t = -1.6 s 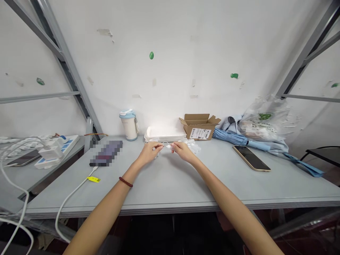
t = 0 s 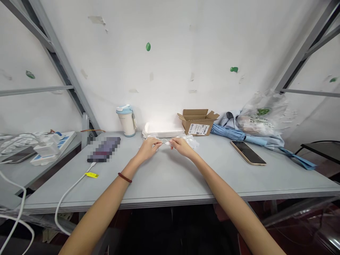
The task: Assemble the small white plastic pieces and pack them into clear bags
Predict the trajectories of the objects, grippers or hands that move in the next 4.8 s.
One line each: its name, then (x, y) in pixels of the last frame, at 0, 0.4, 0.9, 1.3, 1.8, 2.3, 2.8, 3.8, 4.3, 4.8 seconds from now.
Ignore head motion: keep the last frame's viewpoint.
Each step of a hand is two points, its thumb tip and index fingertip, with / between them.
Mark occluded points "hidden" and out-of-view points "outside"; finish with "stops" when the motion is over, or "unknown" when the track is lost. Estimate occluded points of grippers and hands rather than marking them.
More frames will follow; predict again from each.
small white plastic piece with metal ring: (167, 144) (167, 143) (166, 143) (167, 142) (168, 144) (167, 145) (167, 146) (148, 136) (136, 130) (144, 147)
left hand: (161, 143)/(164, 145) (161, 143)/(164, 145) (162, 144)/(164, 146) (161, 143)/(164, 146) (162, 144)/(164, 147) (162, 146)/(164, 148) (163, 147)/(164, 149) (145, 132)/(146, 135) (139, 131)/(140, 127) (144, 148)/(148, 146)
right hand: (171, 140)/(172, 148) (171, 140)/(171, 148) (170, 140)/(172, 148) (172, 139)/(173, 148) (172, 140)/(173, 149) (171, 143)/(171, 150) (169, 143)/(167, 145) (165, 141)/(164, 137) (186, 134)/(183, 133) (190, 139)/(187, 137)

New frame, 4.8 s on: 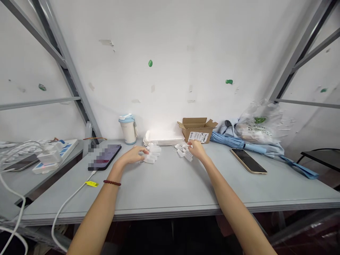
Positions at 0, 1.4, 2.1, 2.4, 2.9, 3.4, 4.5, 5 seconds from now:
small white plastic piece with metal ring: hidden (189, 148) (174, 150) (172, 155) (172, 153) (171, 155) (170, 156) (170, 158)
left hand: (145, 156)/(149, 154) (151, 148)/(154, 149) (163, 151)/(165, 143) (165, 154)/(166, 157) (167, 156)/(168, 151) (168, 153)/(168, 157) (170, 155)/(169, 160) (170, 157)/(167, 163)
right hand: (191, 147)/(187, 145) (189, 151)/(189, 146) (173, 151)/(172, 147) (170, 153)/(169, 150) (172, 150)/(171, 148) (171, 151)/(170, 151) (169, 153)/(170, 154) (172, 153)/(170, 154)

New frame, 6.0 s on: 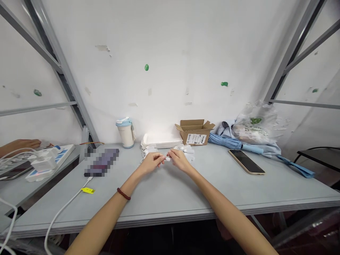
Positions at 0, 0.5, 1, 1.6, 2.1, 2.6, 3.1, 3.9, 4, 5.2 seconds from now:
small white plastic piece with metal ring: (167, 159) (148, 148) (150, 149) hidden hidden hidden hidden hidden hidden hidden
left hand: (164, 154)/(162, 161) (143, 144)/(144, 148) (143, 146)/(144, 148) (163, 154)/(164, 151) (165, 155)/(166, 157) stops
right hand: (170, 151)/(169, 157) (183, 149)/(181, 147) (175, 157)/(178, 153) (177, 145)/(177, 151) stops

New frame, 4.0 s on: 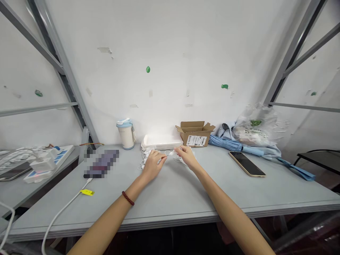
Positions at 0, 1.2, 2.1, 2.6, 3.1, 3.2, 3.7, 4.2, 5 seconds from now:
small white plastic piece with metal ring: (172, 154) (172, 153) (171, 155) (169, 156) (168, 157) (169, 156) (168, 154) (167, 155) (148, 149)
left hand: (166, 157)/(168, 159) (166, 157)/(168, 159) (167, 158)/(169, 160) (164, 158)/(166, 161) (164, 159)/(165, 162) (164, 158)/(165, 161) (162, 156)/(164, 156) (162, 156)/(163, 158) (144, 148)/(145, 149)
right hand: (175, 147)/(178, 154) (176, 147)/(180, 154) (175, 149)/(176, 154) (172, 150)/(173, 156) (171, 151)/(172, 157) (171, 151)/(172, 157) (172, 150)/(171, 155) (171, 151)/(172, 158) (183, 160)/(184, 161)

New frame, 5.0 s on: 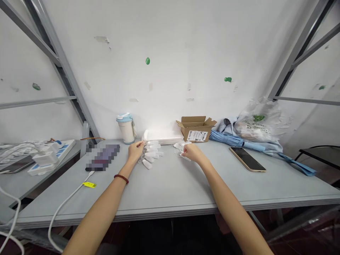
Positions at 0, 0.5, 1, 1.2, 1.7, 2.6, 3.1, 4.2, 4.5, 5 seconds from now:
small white plastic piece with metal ring: hidden (182, 155) (177, 147) (173, 148) (175, 148) (171, 148) stops
left hand: (144, 143)/(146, 143) (143, 141)/(146, 144) (162, 150)/(166, 147) (164, 152)/(167, 146) (165, 151)/(168, 152) (168, 149)/(168, 151) (168, 150)/(168, 153) (168, 150)/(168, 153) (167, 153)/(167, 156) (169, 152)/(168, 154)
right hand: (184, 155)/(185, 155) (185, 160)/(186, 158) (179, 153)/(180, 155) (175, 149)/(176, 153) (177, 144)/(179, 151) (174, 144)/(177, 152) (173, 145)/(178, 153) stops

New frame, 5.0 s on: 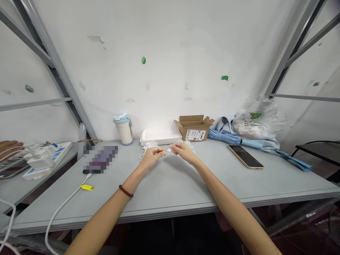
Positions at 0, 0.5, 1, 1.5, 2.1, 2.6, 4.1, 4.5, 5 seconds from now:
small white plastic piece with metal ring: (169, 150) (168, 152) (149, 148) (149, 147) hidden hidden hidden hidden hidden
small white plastic piece with metal ring: hidden hidden hidden (186, 145) (181, 143) (174, 146) (172, 148) (172, 147) (170, 150)
left hand: (167, 152)/(166, 154) (166, 152)/(165, 156) (148, 147)/(147, 150) (141, 144)/(141, 145) (165, 155)/(168, 150) (168, 155)/(170, 158) (167, 150)/(167, 154) (167, 150)/(167, 154) (166, 152)/(165, 158)
right hand: (170, 146)/(175, 153) (169, 147)/(174, 155) (178, 142)/(179, 145) (188, 148)/(186, 146) (184, 140)/(183, 144) (177, 140)/(179, 148) (176, 141)/(178, 149) (176, 140)/(178, 148) (173, 144)/(178, 151)

